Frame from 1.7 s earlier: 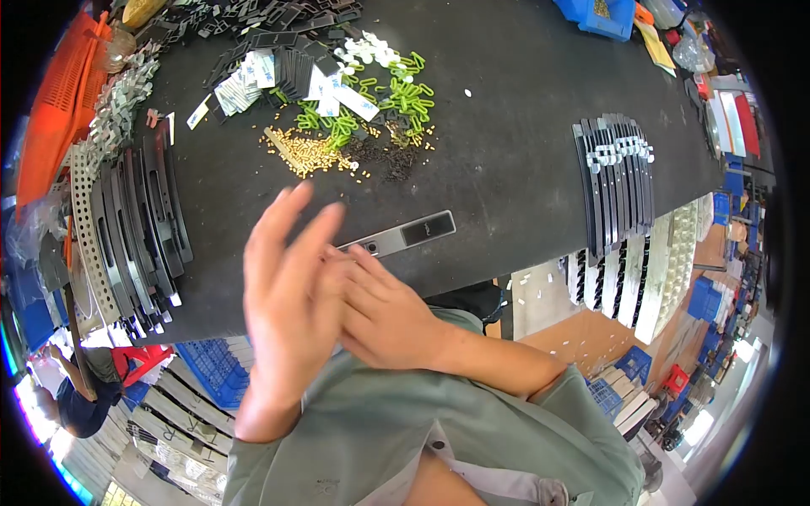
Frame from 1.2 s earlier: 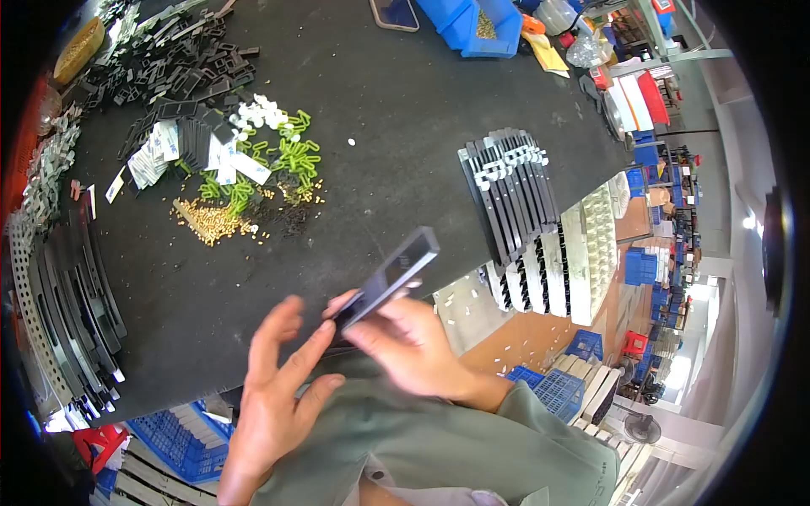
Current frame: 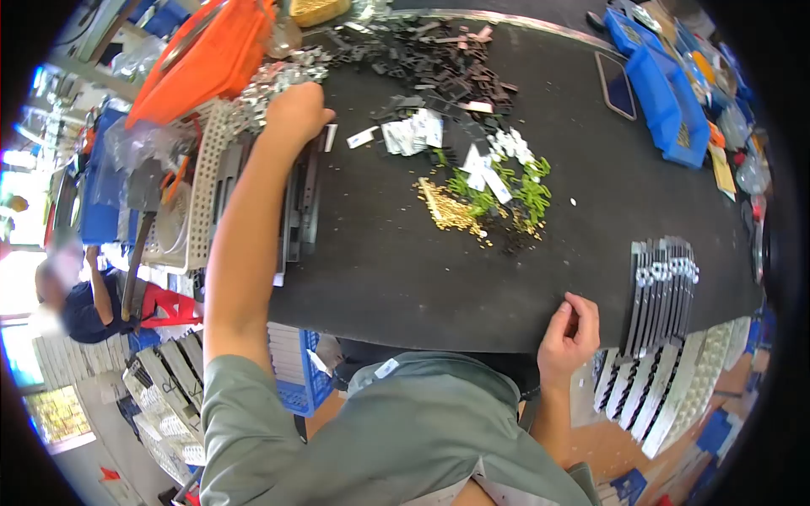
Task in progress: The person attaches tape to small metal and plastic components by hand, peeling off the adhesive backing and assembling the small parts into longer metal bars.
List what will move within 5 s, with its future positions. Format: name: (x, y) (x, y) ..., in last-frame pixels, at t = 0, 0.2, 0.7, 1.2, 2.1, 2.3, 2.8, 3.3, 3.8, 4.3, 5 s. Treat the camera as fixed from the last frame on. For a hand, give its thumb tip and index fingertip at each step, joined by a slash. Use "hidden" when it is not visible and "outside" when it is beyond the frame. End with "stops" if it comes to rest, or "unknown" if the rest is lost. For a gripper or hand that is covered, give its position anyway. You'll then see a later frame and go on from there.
small silver metal latch block: hidden (408, 148) (498, 294) (498, 293) (484, 293) (476, 306) (510, 296) (516, 292) (519, 298) (519, 296) (502, 311)
left hand: (328, 113)/(313, 103) (410, 176)/(407, 139) (449, 202)/(460, 184) (458, 211)/(470, 192) (418, 280)/(415, 266) (455, 323)/(466, 301) (394, 250)/(389, 241) (474, 259)/(469, 257) (499, 299)/(508, 291) (486, 300)/(489, 290) (490, 302)/(493, 299)
right hand: (567, 304)/(568, 296) (556, 306)/(559, 291) (512, 295)/(503, 283) (511, 296)/(504, 284) (508, 292)/(487, 281) (478, 310)/(464, 293) (521, 301)/(516, 286) (516, 303)/(516, 284) (518, 304)/(513, 286) (523, 304)/(518, 286) (502, 321)/(504, 302)

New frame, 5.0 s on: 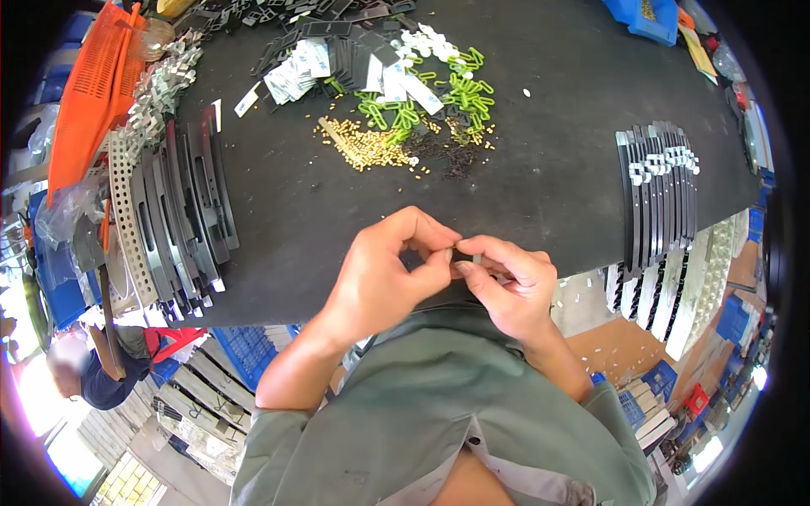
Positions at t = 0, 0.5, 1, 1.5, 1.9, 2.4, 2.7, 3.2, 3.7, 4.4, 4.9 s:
small silver metal latch block: (463, 256) (463, 243) (466, 235) (466, 242) (464, 233) (430, 241) (423, 241) (428, 254) (414, 263) (443, 246) (438, 244)
thin flat metal strip: hidden hidden hidden hidden hidden hidden hidden hidden hidden (359, 259) (335, 272)
left hand: (443, 248)/(447, 242) (322, 146)/(320, 140) (374, 202)/(372, 189) (451, 255)/(448, 239) (372, 247)/(372, 237) (428, 254)/(422, 250) (416, 255)/(412, 242) (329, 221)/(325, 184) (222, 11)/(202, 19) (309, 269)/(311, 250) (321, 286)/(303, 258)
right hand: (466, 267)/(463, 243) (475, 259)/(469, 237) (469, 251)/(467, 223) (465, 260)/(464, 227) (464, 256)/(463, 232) (463, 244)/(438, 232) (452, 252)/(431, 236) (430, 257)/(422, 243) (419, 265)/(421, 253) (442, 250)/(435, 235) (439, 250)/(435, 230)

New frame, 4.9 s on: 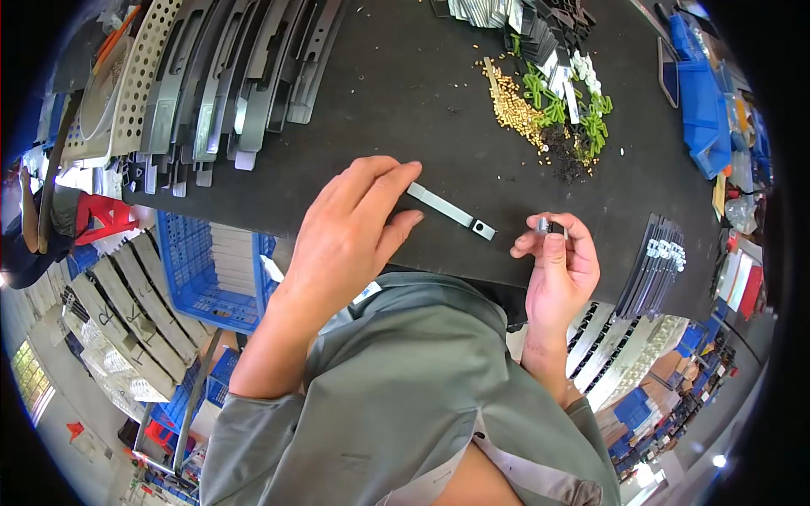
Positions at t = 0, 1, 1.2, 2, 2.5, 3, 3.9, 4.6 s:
small silver metal latch block: (552, 228) (542, 225) (540, 230) (539, 230) (542, 234) (607, 258) (601, 238) (603, 236)
thin flat metal strip: (443, 207) (534, 224) (529, 232) (530, 234) (532, 230) (561, 232) (567, 217) (570, 214)
left hand: (406, 216)/(413, 175) (516, 233)/(540, 206) (511, 237)/(540, 208) (520, 240)/(543, 210) (529, 239)/(543, 221) (667, 450)/(679, 427) outside outside
right hand: (555, 234)/(551, 216) (536, 230)/(541, 211) (535, 231)/(541, 213) (535, 233)/(539, 214) (538, 236)/(541, 216) (603, 259)/(607, 246) (600, 238)/(601, 228) (601, 237)/(602, 225)

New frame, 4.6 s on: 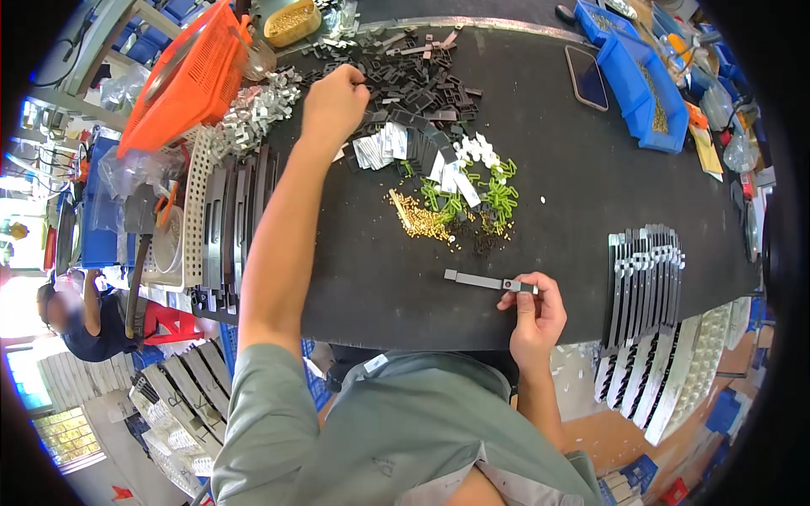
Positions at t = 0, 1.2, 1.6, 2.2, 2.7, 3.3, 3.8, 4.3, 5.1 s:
small silver metal latch block: (524, 287) (524, 289) (523, 288) (523, 287) (520, 287) (508, 295) (527, 295) (561, 296) (579, 283)
thin flat metal strip: (482, 281) (478, 283) (482, 281) (478, 281) (472, 285) (464, 297) (481, 290) (520, 282) (546, 264)
small black plastic end piece: hidden (346, 227) (344, 224) (390, 255) (433, 285) (426, 295) (440, 284) (480, 267) (510, 243)
long dark metal bar housing: (293, 206) (293, 206) (293, 206) (293, 206) (293, 206) (293, 206) (293, 206) (341, 282) (426, 302)
left hand: (361, 86)/(356, 79) (337, 228)/(336, 219) (355, 251)/(347, 227) (438, 301)/(440, 272) (441, 296)/(442, 275) (433, 305)/(434, 288) (340, 221)/(328, 204) (325, 284)/(338, 263) (432, 198)/(430, 189)
right hand: (521, 289)/(520, 278) (519, 290)/(521, 280) (519, 288)/(521, 279) (520, 287)/(521, 277) (518, 288)/(517, 278) (508, 296)/(505, 285) (521, 295)/(523, 285) (560, 299)/(563, 286) (577, 284)/(581, 273)

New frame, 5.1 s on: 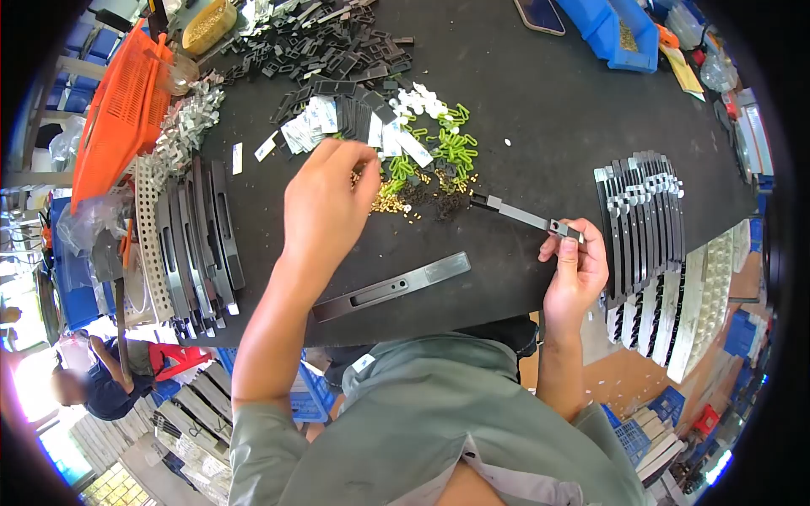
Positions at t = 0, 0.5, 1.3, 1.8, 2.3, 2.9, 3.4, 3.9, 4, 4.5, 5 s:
small silver metal latch block: (570, 233) (571, 232) (574, 236) (533, 258) (530, 263) (507, 282) (538, 351) hidden hidden hidden hidden
thin flat metal strip: (525, 216) (525, 216) (529, 220) (478, 266) (481, 273) hidden hidden hidden hidden hidden hidden
long dark metal bar housing: (392, 287) (392, 287) (395, 285) (370, 276) (380, 279) (432, 287) (453, 336) (399, 294) (404, 292) stops
adhesive pad with white backing: (237, 158) (237, 158) (237, 158) (237, 158) (237, 158) (237, 158) (237, 158) (237, 158) (237, 158) (302, 200) (420, 275)
left hand: (371, 168)/(367, 159) (356, 200)/(358, 184) (385, 302)/(391, 293) (355, 289)/(353, 281) (364, 294)/(363, 283) (407, 302)/(436, 281) (454, 343)/(442, 327) (369, 313)/(360, 304) (317, 248)/(312, 237) (255, 173)/(254, 157) (400, 293)/(394, 260)
right hand: (567, 235)/(570, 220) (569, 236)/(571, 220) (573, 239)/(575, 224) (532, 258)/(528, 247) (529, 264)/(526, 252) (499, 293)/(497, 275) (527, 347)/(523, 335) (490, 286)/(484, 262) (489, 284)/(484, 259) (559, 268)/(557, 247) (413, 264)/(421, 280)

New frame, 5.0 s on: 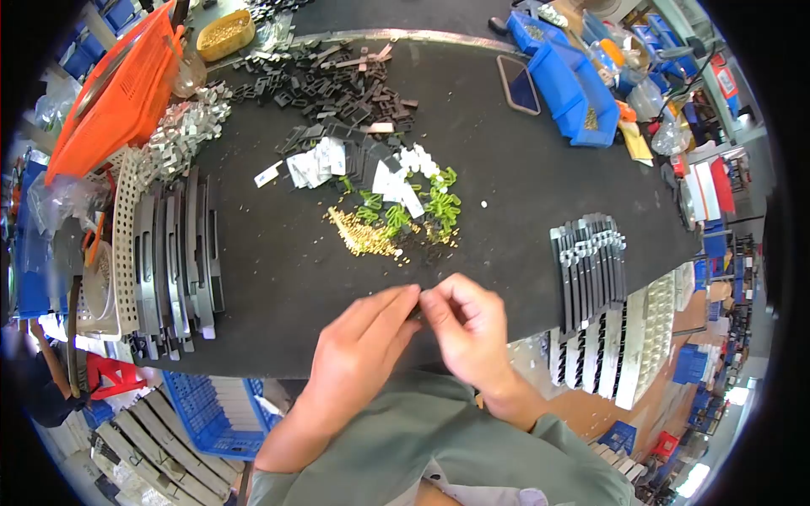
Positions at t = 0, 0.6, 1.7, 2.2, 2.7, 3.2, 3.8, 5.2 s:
long dark metal bar housing: (403, 322) (403, 322) (392, 320) (414, 319) (545, 282) (556, 272) (575, 266) (575, 266)
adhesive pad with white backing: (416, 307) (447, 332) hidden (451, 300) hidden hidden hidden hidden
left hand: (408, 319)/(410, 290) (434, 350)/(449, 320) (466, 332)/(467, 299) (380, 351)/(385, 318) (409, 340)/(414, 328) (403, 337)/(408, 326) (409, 357)/(413, 345) (196, 127)/(183, 112)
right hand: (422, 294)/(426, 309) (453, 334)/(453, 340) (351, 374)/(339, 335) (422, 359)/(412, 347) (545, 295)/(559, 292) (553, 277)/(590, 266) (570, 265)/(603, 258) (575, 326)/(555, 300)

